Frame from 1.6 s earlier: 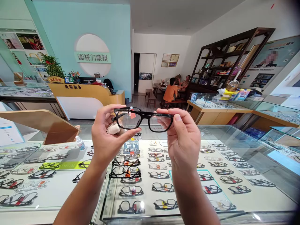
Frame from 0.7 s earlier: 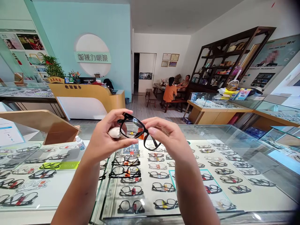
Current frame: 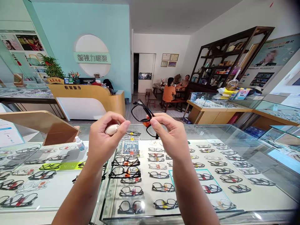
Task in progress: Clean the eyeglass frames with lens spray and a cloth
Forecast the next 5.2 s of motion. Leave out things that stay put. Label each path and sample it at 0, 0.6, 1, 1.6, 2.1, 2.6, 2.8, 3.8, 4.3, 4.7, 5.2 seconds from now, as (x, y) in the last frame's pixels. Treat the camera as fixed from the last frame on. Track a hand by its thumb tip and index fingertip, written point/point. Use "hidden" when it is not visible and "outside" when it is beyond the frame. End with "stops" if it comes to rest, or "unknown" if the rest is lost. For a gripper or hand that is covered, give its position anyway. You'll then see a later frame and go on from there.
black-framed eyeglasses: (146, 120) (134, 115) (134, 119) (138, 124) (133, 137) (134, 141) stops
clear-framed eyeglasses: hidden hidden hidden hidden hidden hidden hidden hidden (141, 129) (135, 135) (137, 136)
off-white cleaning cloth: (112, 129) (118, 128) (118, 130) (122, 128) (128, 135) hidden hidden hidden (130, 139) (131, 145) (130, 151)
left hand: (132, 123)/(126, 124) (136, 120)/(133, 121) (134, 120)/(132, 123) (136, 125)/(134, 129) (130, 138)/(127, 141) (130, 143)/(130, 140) (129, 144)/(129, 141) (131, 141)/(133, 139) (138, 135)/(141, 133) (136, 142)/(139, 142) (135, 145)/(139, 143)
right hand: (151, 120)/(146, 125) (141, 127)/(136, 125) (140, 126)/(140, 129) (146, 127)/(151, 134) (150, 135)/(153, 138) (152, 139)/(155, 139) (153, 139)/(155, 139) (153, 136)/(155, 138) (149, 132)/(153, 139) (137, 144)/(138, 144) (140, 143)/(139, 146)

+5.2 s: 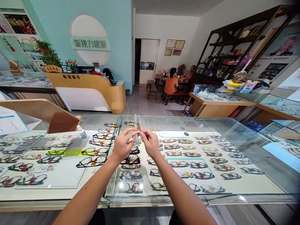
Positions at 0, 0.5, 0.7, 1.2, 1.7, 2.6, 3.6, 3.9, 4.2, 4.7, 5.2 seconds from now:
clear-framed eyeglasses: (137, 127) (138, 128) (136, 129) (135, 130) (134, 130) (139, 131) (133, 128) (135, 130) (137, 131) (146, 125) (145, 126)
off-white cleaning cloth: (130, 140) (126, 142) (126, 143) (126, 142) (126, 142) (128, 143) (125, 141) (127, 142) (125, 142) (102, 139) (99, 141)
left hand: (135, 135)/(139, 133) (131, 131)/(131, 135) (132, 131)/(132, 135) (135, 134)/(132, 136) (134, 134)/(132, 135) (138, 135)/(135, 137) (131, 130)/(130, 133) (135, 134)/(133, 135) (132, 133)/(130, 134) (107, 127)/(107, 128) (96, 124)/(97, 125)
right hand: (140, 133)/(139, 136) (140, 132)/(140, 137) (139, 133)/(139, 138) (138, 135)/(138, 139) (138, 135)/(138, 140) (148, 128)/(155, 123) (142, 140)/(139, 129) (133, 141)/(133, 132) (133, 139)/(133, 133) (139, 134)/(139, 128) (138, 134)/(138, 129)

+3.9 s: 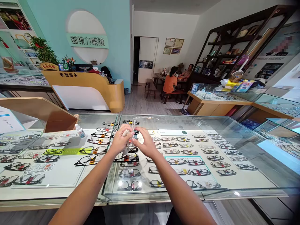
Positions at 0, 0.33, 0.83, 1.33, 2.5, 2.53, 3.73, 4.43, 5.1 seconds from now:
clear-framed eyeglasses: (134, 128) (135, 129) (145, 123) (144, 124) (147, 123) (147, 123) (135, 131) (139, 128) (140, 127)
off-white cleaning cloth: (126, 140) (124, 140) (101, 137) (97, 140) stops
small lens spray bottle: (80, 131) (80, 131) (80, 131) (80, 131) (109, 123) (112, 123) (123, 131) (127, 134) (80, 127)
left hand: (134, 132)/(132, 134) (131, 131)/(129, 132) (106, 125)/(105, 127) (95, 123)/(95, 124) (114, 122)/(108, 111) (117, 123)/(110, 112) (128, 127)/(126, 132) (132, 130)/(130, 134) (86, 126)/(85, 125)
right hand: (132, 139)/(132, 131) (132, 137)/(131, 132) (138, 132)/(137, 126) (137, 132)/(137, 128) (141, 129)/(139, 125) (141, 129)/(139, 125) (132, 139)/(128, 141) (141, 129)/(135, 129) (142, 129)/(137, 128)

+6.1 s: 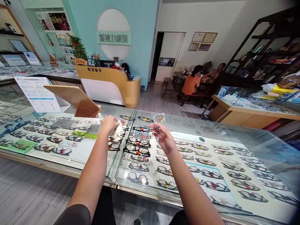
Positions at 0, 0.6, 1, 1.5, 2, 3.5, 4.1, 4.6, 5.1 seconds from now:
clear-framed eyeglasses: (157, 124) (157, 124) (157, 124) (165, 108) (163, 107) (169, 102) stops
off-white cleaning cloth: (117, 130) (117, 128) (117, 124) (145, 120) (152, 114) (170, 112) (168, 118) (173, 117) (171, 118)
left hand: (118, 123)/(117, 122) (116, 117)/(115, 118) (114, 109)/(115, 111) (145, 99)/(142, 105) (148, 99)/(143, 107) (165, 114)/(158, 118) (175, 116)/(167, 119) (171, 114)/(169, 119) (177, 121)/(170, 119)
right hand: (159, 126)/(154, 124) (159, 126)/(154, 125) (159, 126)/(154, 125) (165, 107)/(159, 106) (162, 107)/(155, 106) (169, 105)/(161, 104) (170, 106)/(161, 106) (174, 104)/(164, 105) (173, 105)/(163, 107)

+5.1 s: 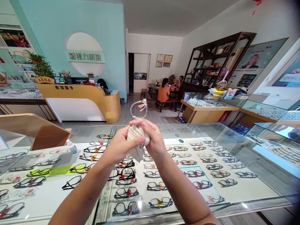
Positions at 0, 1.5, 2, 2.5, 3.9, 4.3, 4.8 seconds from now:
clear-framed eyeglasses: (138, 119) (134, 122) (138, 119) (138, 120) (134, 123) (131, 125) (129, 127)
off-white cleaning cloth: (137, 139) (137, 141) (139, 138) (137, 140) (126, 128) (123, 131) (123, 132)
left hand: (147, 137)/(144, 134) (143, 128)/(141, 134) (146, 138)/(142, 137) (139, 127)/(139, 136) (122, 116)/(129, 128) (120, 115)/(121, 131) (122, 116)/(124, 132)
right hand: (141, 121)/(133, 124) (138, 123)/(129, 127) (144, 119)/(136, 123) (141, 120)/(132, 124) (141, 122)/(134, 130) (137, 127)/(131, 138) (135, 128)/(128, 137)

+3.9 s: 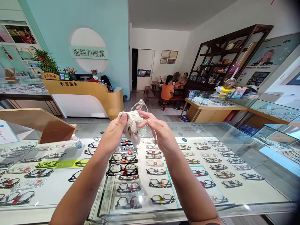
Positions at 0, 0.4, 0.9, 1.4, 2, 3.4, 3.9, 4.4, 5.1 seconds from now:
clear-framed eyeglasses: (140, 120) (136, 122) (134, 124) (133, 133) (131, 135) (130, 134) (131, 135) (133, 131) (132, 130)
off-white cleaning cloth: (131, 125) (128, 127) (128, 128) (129, 128) (127, 125) (125, 122) (126, 122) (130, 122) (129, 124)
left hand: (127, 113)/(134, 125) (126, 111)/(126, 127) (128, 112)/(129, 128) (134, 126)/(134, 125) (131, 114)/(130, 122) (127, 113)/(127, 119) (136, 119)/(131, 119) (139, 123)/(134, 119) (139, 122)/(132, 122)
right hand: (147, 119)/(140, 127) (143, 124)/(137, 135) (140, 125)/(134, 134) (140, 125)/(136, 137) (134, 129)/(128, 140) (132, 128)/(126, 141) (135, 128)/(128, 141) (139, 127)/(133, 140) (135, 128)/(130, 141)

